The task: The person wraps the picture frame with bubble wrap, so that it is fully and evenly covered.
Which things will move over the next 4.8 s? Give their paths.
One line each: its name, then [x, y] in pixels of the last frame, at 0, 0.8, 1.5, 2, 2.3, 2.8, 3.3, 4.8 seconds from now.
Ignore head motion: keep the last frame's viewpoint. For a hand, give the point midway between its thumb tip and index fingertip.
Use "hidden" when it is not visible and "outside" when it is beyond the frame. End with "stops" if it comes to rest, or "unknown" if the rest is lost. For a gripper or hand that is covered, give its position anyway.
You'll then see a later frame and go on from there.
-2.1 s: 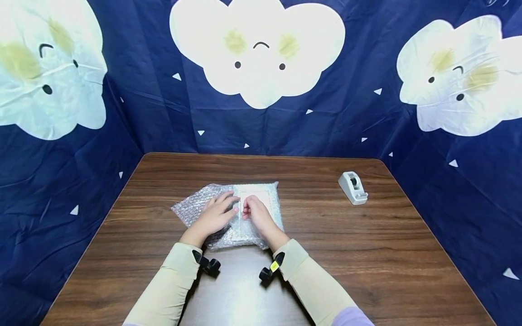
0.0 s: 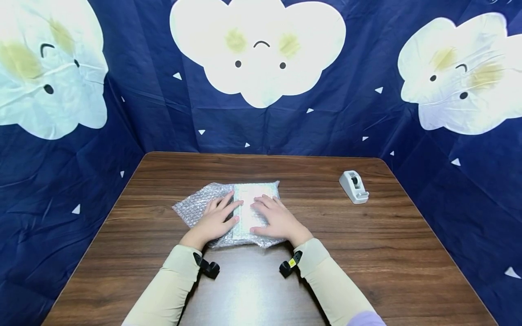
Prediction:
left hand: [234, 209] [227, 214] [205, 195] [173, 202] [174, 205] [182, 192] [195, 178] [179, 185]

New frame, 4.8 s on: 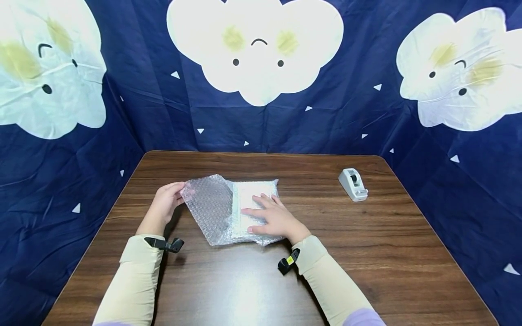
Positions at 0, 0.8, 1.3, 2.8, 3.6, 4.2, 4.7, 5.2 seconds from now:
clear bubble wrap sheet: [231, 210] [246, 209] [255, 210] stops
left hand: [178, 184] [223, 170] [251, 185] [253, 202] stops
right hand: [238, 221] [239, 221] [243, 221] [271, 196] [256, 200] [289, 183] [360, 186] [353, 190]

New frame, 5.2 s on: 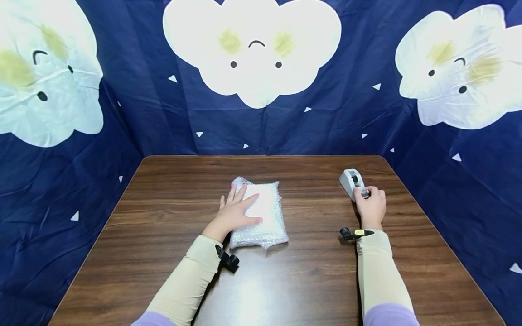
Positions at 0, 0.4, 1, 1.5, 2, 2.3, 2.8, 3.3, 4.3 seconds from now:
strip of clear tape: hidden hidden [358, 189] [363, 192] [366, 198] [364, 202] [367, 198] [332, 190] [283, 193]
right hand: [355, 191] [352, 192] [352, 191] [358, 196] [360, 207] [363, 210] [365, 205] [330, 197] [280, 198]

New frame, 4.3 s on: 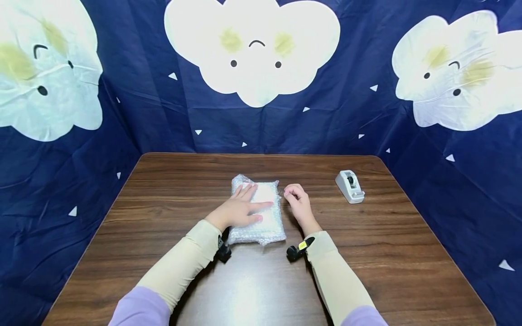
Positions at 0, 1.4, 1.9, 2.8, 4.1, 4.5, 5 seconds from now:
strip of clear tape: [281, 191] [277, 198] [278, 200] [278, 201] [275, 199] [274, 196] [274, 192]

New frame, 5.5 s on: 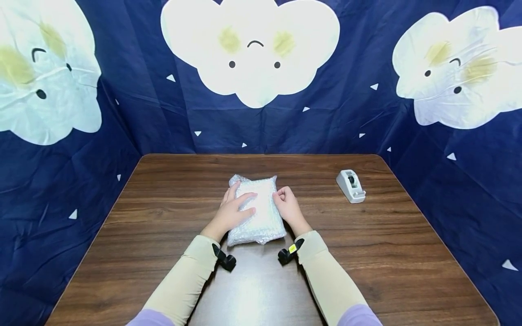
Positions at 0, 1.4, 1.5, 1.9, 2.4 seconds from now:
left hand: [249, 203] [241, 198] [238, 196] [216, 195] [186, 168]
right hand: [269, 196] [272, 199] [274, 199] [281, 193] [298, 163]

